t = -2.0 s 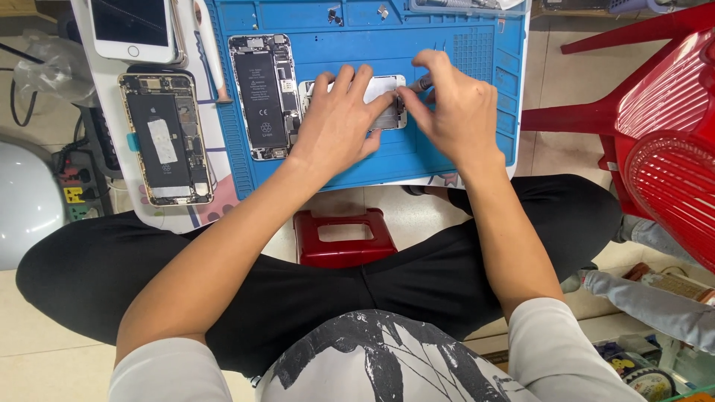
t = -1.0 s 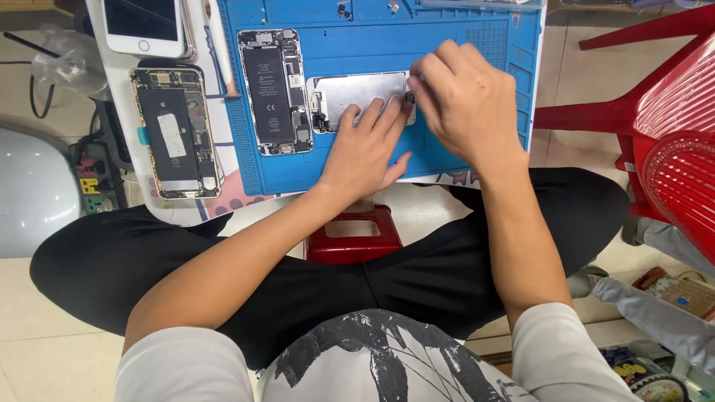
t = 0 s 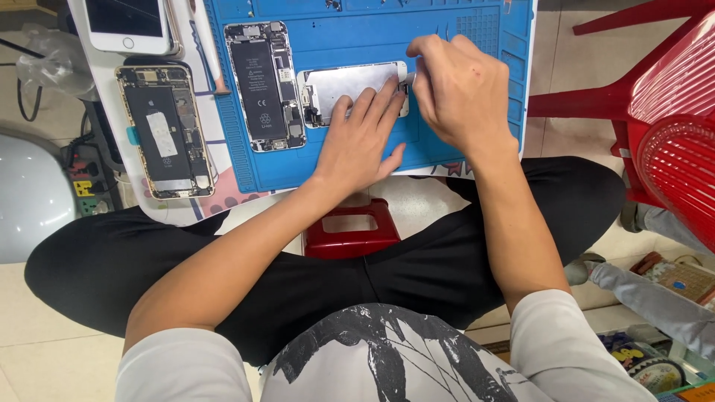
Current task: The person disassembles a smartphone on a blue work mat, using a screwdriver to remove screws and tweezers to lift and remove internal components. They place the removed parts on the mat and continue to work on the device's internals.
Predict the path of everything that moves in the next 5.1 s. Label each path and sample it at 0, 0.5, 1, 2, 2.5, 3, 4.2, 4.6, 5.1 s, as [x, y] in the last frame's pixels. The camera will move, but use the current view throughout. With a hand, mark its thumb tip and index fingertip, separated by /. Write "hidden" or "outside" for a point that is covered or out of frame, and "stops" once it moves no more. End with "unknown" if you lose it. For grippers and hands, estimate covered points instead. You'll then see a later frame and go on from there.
silver precision screwdriver: [416, 77] [414, 83] [426, 74] [446, 68] [434, 68] [434, 69] outside hidden hidden
right hand: [426, 64]/[417, 54] [419, 63]/[419, 58] [426, 80]/[422, 54] [431, 71]/[442, 50] [422, 68]/[432, 52] [425, 66]/[434, 52] outside outside [457, 77]/[462, 77]

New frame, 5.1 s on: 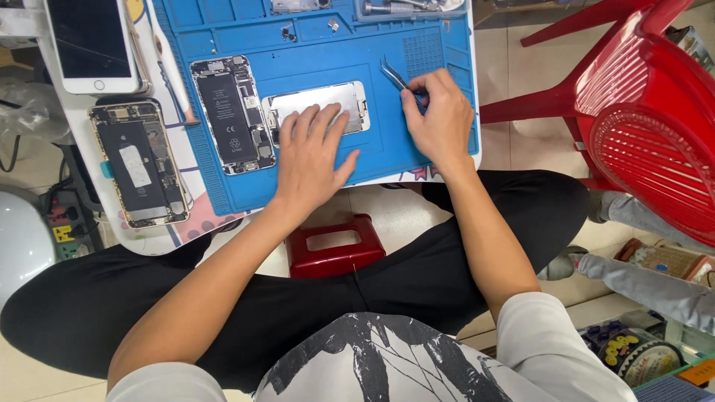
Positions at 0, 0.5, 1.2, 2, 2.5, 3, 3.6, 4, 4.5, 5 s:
curved metal tweezers: [404, 87] [426, 90] [392, 110] [384, 113] [385, 113] [386, 108] [384, 113] [385, 113] [494, 116] [491, 108]
left hand: [356, 149]/[345, 114] [341, 155]/[329, 122] [341, 152]/[333, 119] [340, 152]/[333, 119] [341, 152]/[334, 119] [340, 153]/[334, 119] [342, 152]/[334, 119] [342, 151]/[334, 119] [349, 151]/[357, 128] [347, 149]/[359, 125]
right hand: [406, 91]/[411, 91] [408, 100]/[413, 93] [365, 106]/[367, 108] [360, 109]/[359, 111] [362, 109]/[361, 110] [364, 106]/[362, 107] [360, 110]/[360, 110] [361, 109]/[360, 110] [478, 101]/[478, 100] [474, 96]/[474, 96]

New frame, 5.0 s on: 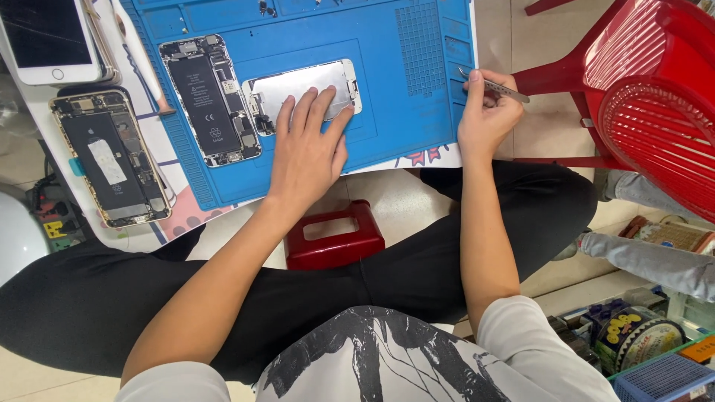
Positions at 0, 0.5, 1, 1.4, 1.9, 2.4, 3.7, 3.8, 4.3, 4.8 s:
silver precision screwdriver: hidden hidden hidden hidden outside outside [375, 68] [374, 70] [375, 69] [366, 78]
curved metal tweezers: [495, 86] [501, 89] [403, 95] [404, 87] [403, 91] [403, 91] hidden hidden hidden hidden
right hand: [476, 73]/[476, 72] [483, 72]/[481, 72] [399, 97]/[389, 74] [395, 110]/[392, 79] outside outside [361, 77]/[361, 73] [361, 79]/[361, 73] [361, 79]/[361, 73] [350, 80]/[357, 75]

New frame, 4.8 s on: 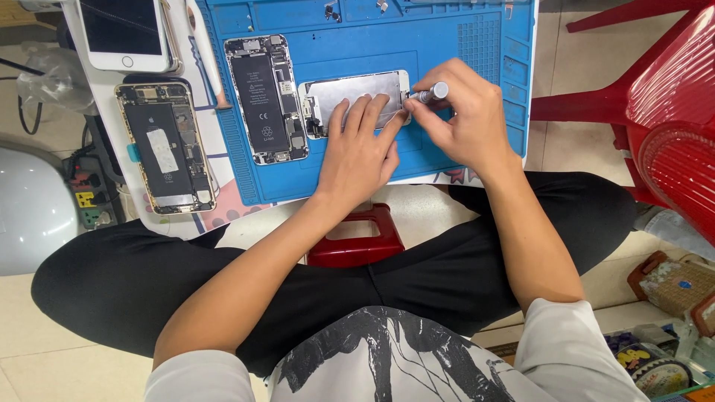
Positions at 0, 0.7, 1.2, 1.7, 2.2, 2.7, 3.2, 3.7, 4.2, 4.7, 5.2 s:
silver precision screwdriver: [427, 96] [422, 91] [422, 96] [422, 100] [422, 103] [419, 102] [417, 101] [433, 95] [443, 88] outside outside
right hand: [410, 97]/[418, 92] [420, 81]/[418, 85] [413, 86]/[423, 89] [415, 89]/[426, 88] [432, 97]/[421, 82] [434, 93]/[426, 75] [428, 85]/[425, 75] [418, 97]/[422, 69] [433, 94]/[438, 63] outside outside

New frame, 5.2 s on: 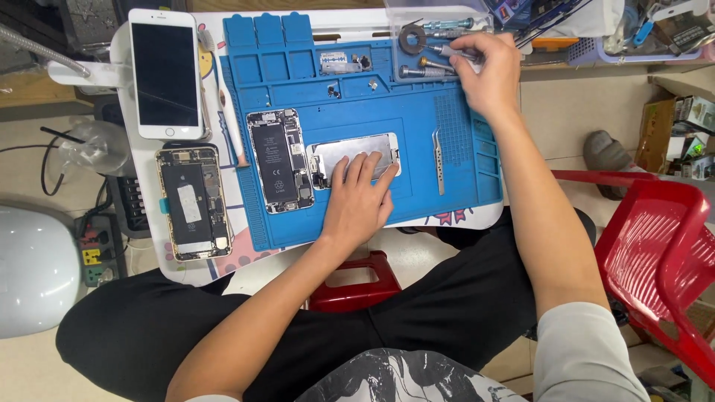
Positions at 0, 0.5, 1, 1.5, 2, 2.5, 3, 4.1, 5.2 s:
curved metal tweezers: [438, 162] [441, 164] [460, 164] [440, 164] [447, 154] [434, 164] [432, 164] [513, 150] [449, 159]
right hand: [453, 55]/[452, 44] [436, 157]/[445, 150] [452, 169]/[458, 163] [429, 162]/[440, 149] [434, 151]/[439, 146] [411, 155]/[409, 157] [408, 155]/[405, 160] [492, 140]/[487, 141] [427, 154]/[427, 155]

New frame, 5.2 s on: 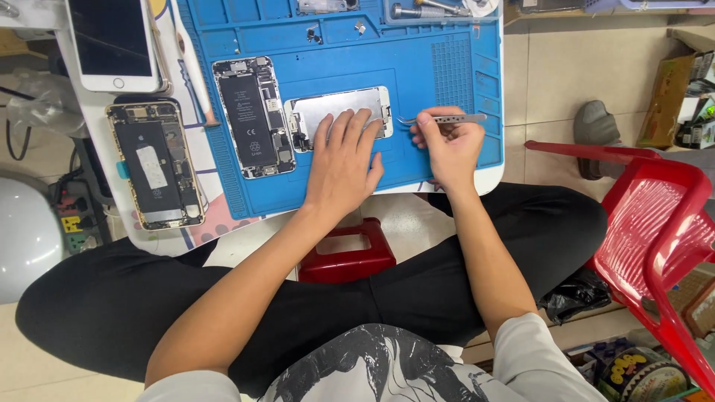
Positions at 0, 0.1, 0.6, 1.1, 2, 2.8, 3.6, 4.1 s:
curved metal tweezers: [446, 119] [438, 122] [433, 122] [436, 120] [434, 122] [542, 121] [568, 106] [384, 113]
small metal home button bracket: [385, 113] [385, 113] [385, 113] [385, 113] [394, 128] [485, 129] stops
left hand: [376, 154]/[379, 123] [376, 154]/[379, 124] [375, 154]/[379, 123] [375, 155]/[379, 124] [375, 155]/[380, 118] [375, 154]/[378, 129] [372, 149]/[376, 126] [298, 162]/[298, 107]
right hand: [421, 114]/[421, 116] [415, 114]/[414, 118] [410, 115]/[407, 120] [411, 114]/[407, 118] [412, 115]/[407, 118] [514, 117]/[509, 120] [548, 95]/[543, 95] [368, 144]/[367, 113]

